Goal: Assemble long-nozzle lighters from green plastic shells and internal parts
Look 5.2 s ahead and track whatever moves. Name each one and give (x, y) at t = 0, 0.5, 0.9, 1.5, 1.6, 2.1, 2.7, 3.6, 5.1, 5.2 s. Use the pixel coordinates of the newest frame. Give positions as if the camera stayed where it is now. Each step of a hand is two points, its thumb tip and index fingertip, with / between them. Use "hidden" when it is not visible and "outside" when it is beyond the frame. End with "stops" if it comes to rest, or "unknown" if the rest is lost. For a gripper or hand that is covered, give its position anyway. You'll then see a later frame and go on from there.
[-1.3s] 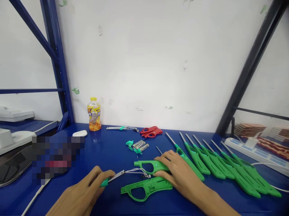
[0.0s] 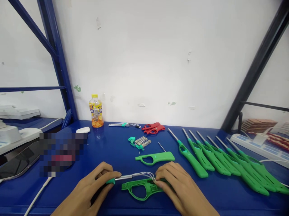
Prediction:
left hand: (112, 182)/(121, 173) (112, 183)/(122, 178) (112, 184)/(118, 187) (112, 179)/(119, 187) (112, 180)/(119, 186) (105, 182)/(120, 184) (113, 180)/(117, 185) (108, 184)/(120, 179) (138, 190)/(146, 187) (138, 192)/(145, 191)
right hand: (157, 181)/(155, 184) (157, 184)/(156, 187) (156, 186)/(155, 187) (156, 187)/(156, 191) (156, 187)/(156, 192) (156, 188)/(157, 193) (157, 186)/(156, 189) (155, 192)/(156, 193) (157, 189)/(157, 191) (157, 189)/(157, 191)

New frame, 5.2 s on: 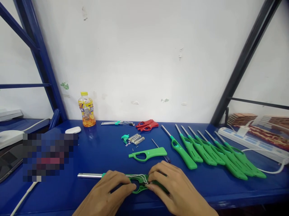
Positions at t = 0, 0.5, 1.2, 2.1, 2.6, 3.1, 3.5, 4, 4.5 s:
teal plastic trigger: hidden (132, 183) (138, 180) (138, 180) (138, 179) (137, 178) (140, 179) stops
left hand: (130, 190)/(137, 188) (122, 179)/(130, 180) (127, 175)/(133, 182) (121, 174)/(137, 176) (120, 175)/(137, 175) (123, 172)/(135, 175) (131, 173)/(138, 177) (128, 171)/(137, 176) (137, 182)/(139, 179)

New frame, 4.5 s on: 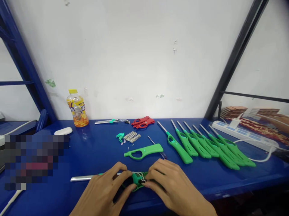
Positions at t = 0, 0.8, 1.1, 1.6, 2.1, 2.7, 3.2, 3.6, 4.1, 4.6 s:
left hand: (133, 182)/(135, 179) (133, 183)/(135, 178) (133, 183)/(135, 185) (132, 185)/(135, 182) (132, 184)/(135, 181) (130, 186)/(134, 186) (131, 184)/(136, 180) (130, 184)/(135, 183) (130, 185)/(133, 186) (120, 176)/(125, 171)
right hand: (145, 183)/(147, 184) (148, 179)/(148, 183) (144, 186)/(145, 185) (145, 184)/(143, 186) (144, 187)/(146, 187) (145, 187)/(146, 190) (144, 181)/(145, 188) (145, 181)/(145, 189) (144, 185)/(144, 189) (142, 187)/(141, 172)

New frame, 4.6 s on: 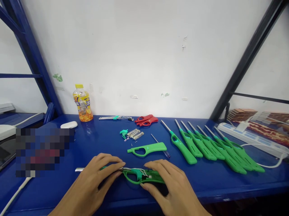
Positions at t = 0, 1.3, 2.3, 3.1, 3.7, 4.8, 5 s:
green shell cover half: (148, 149) (148, 149) (148, 149) (148, 149) (146, 151) (151, 152) (150, 155)
metal nozzle with teal collar and wires: (105, 169) (106, 172) (104, 172) (103, 174) (109, 181) stops
left hand: (124, 171)/(129, 167) (119, 170)/(123, 183) (129, 170)/(138, 172) (127, 172)/(136, 176) (120, 150)/(130, 146) (122, 152)/(125, 157) (122, 151)/(124, 158)
right hand: (145, 183)/(144, 168) (148, 183)/(140, 175) (147, 185)/(137, 173) (146, 185)/(142, 181) (151, 154)/(141, 148) (150, 156)/(147, 146) (148, 160)/(145, 151)

